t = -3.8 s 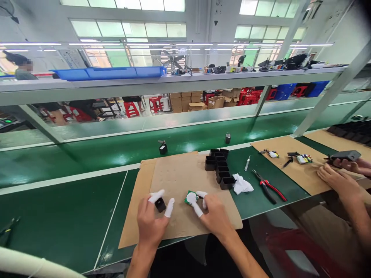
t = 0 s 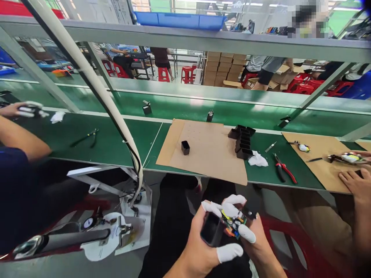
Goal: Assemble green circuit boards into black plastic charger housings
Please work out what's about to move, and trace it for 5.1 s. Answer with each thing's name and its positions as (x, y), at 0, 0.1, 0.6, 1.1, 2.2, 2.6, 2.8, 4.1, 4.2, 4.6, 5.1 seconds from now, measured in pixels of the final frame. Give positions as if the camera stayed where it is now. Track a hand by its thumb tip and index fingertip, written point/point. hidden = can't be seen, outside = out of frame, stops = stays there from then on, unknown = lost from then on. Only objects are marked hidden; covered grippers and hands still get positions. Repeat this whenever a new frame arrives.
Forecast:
black plastic charger housing: (212, 229) (218, 250) (225, 267) (211, 192) (215, 172) (214, 171) (214, 170) (211, 169) stops
green circuit board with white pad and black cap: (233, 219) (238, 235) (244, 257) (238, 190) (230, 168) (228, 167) (228, 166) (221, 167) stops
left hand: (239, 248)/(222, 217) (244, 264)/(230, 241) (230, 247)/(235, 243) (222, 205)/(220, 187) (221, 187)/(223, 156) (223, 185)/(223, 155) (224, 185)/(224, 156) (222, 185)/(220, 155) (222, 185)/(220, 154) (222, 183)/(215, 156) (224, 183)/(218, 156)
right hand: (238, 228)/(227, 204) (242, 248)/(235, 222) outside/(246, 254) (248, 204)/(240, 181) (243, 184)/(227, 161) (238, 186)/(229, 159) (234, 189)/(231, 157) (222, 183)/(221, 158) (221, 182)/(221, 155) (217, 179)/(218, 153) (218, 172)/(219, 154)

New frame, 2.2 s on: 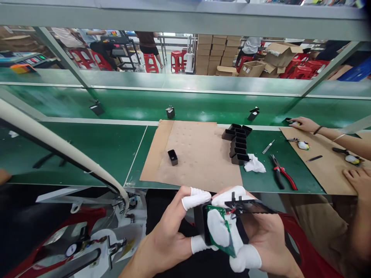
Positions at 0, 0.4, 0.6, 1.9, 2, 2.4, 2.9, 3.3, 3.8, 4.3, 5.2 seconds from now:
black plastic charger housing: (201, 222) (199, 225) (200, 224) (196, 218) (195, 218) (195, 215) (196, 214) (195, 214) (191, 211) (198, 204) (201, 207)
green circuit board with white pad and black cap: (220, 229) (218, 233) (218, 232) (209, 222) (207, 222) (207, 217) (207, 214) (205, 214) hidden hidden hidden
left hand: (210, 242)/(212, 199) (212, 242)/(211, 201) (214, 244)/(213, 202) (212, 242)/(208, 197) (211, 241)/(207, 196) (211, 240)/(202, 196) (214, 237)/(206, 196) (212, 236)/(205, 194) (175, 195)/(204, 198) (182, 194)/(193, 187) (197, 217)/(186, 197)
right hand: (241, 277)/(218, 210) outside/(219, 215) outside/(222, 218) (209, 251)/(208, 209) (208, 249)/(208, 205) (204, 237)/(206, 192) (206, 221)/(207, 192) (205, 218)/(205, 187) (203, 237)/(212, 193) (210, 210)/(205, 186) (212, 195)/(200, 186)

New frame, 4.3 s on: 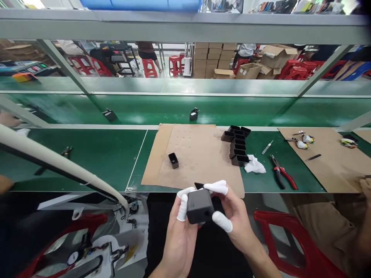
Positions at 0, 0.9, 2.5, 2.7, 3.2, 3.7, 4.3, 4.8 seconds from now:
black plastic charger housing: (200, 206) (203, 210) (204, 216) (205, 214) (205, 203) (189, 167) (187, 164) (186, 166)
left hand: (184, 197)/(194, 190) (199, 219)/(187, 200) (197, 227)/(184, 208) (201, 226)/(185, 207) (190, 205)/(193, 195) (194, 170)/(191, 166) (188, 167)/(189, 163) (187, 170)/(187, 167)
right hand: (211, 212)/(206, 188) (213, 197)/(201, 188) (214, 200)/(203, 191) (214, 197)/(203, 189) (212, 186)/(201, 186) (220, 159)/(216, 162) (218, 161)/(217, 166) (217, 160)/(216, 166)

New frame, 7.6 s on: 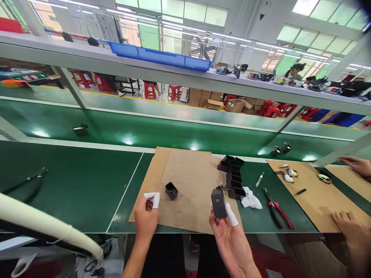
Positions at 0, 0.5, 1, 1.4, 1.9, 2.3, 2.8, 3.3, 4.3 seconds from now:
black plastic charger housing: (219, 204) (214, 207) (211, 204) (203, 205) (204, 206) (205, 206) (205, 205) (204, 206) (207, 208)
right hand: (226, 207)/(218, 200) (224, 211)/(223, 200) (214, 212)/(210, 202) (207, 214)/(208, 202) (207, 214)/(209, 207) (207, 214)/(211, 205) (207, 213)/(212, 205) (208, 213)/(210, 202) (204, 211)/(208, 198)

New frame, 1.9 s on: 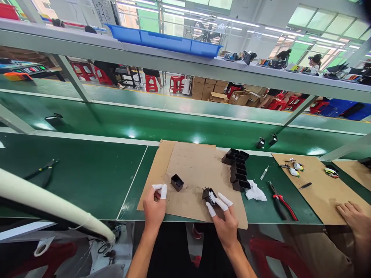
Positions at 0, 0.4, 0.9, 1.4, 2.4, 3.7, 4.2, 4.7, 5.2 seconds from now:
black plastic charger housing: (210, 197) (210, 197) (209, 196) (209, 197) (214, 199) (222, 196) (236, 205) (214, 195) (212, 173)
left hand: (165, 186)/(165, 190) (165, 186)/(164, 189) (164, 187)/(164, 190) (165, 187)/(164, 190) (166, 186)/(165, 190) (167, 186)/(166, 190) (167, 185)/(166, 190) (166, 186)/(166, 191) (176, 190)/(168, 183)
right hand: (212, 205)/(214, 198) (212, 204)/(216, 196) (212, 204)/(217, 196) (213, 204)/(215, 194) (209, 202)/(213, 190) (222, 198)/(222, 191) (235, 208)/(223, 200) (213, 200)/(209, 192) (213, 173)/(212, 168)

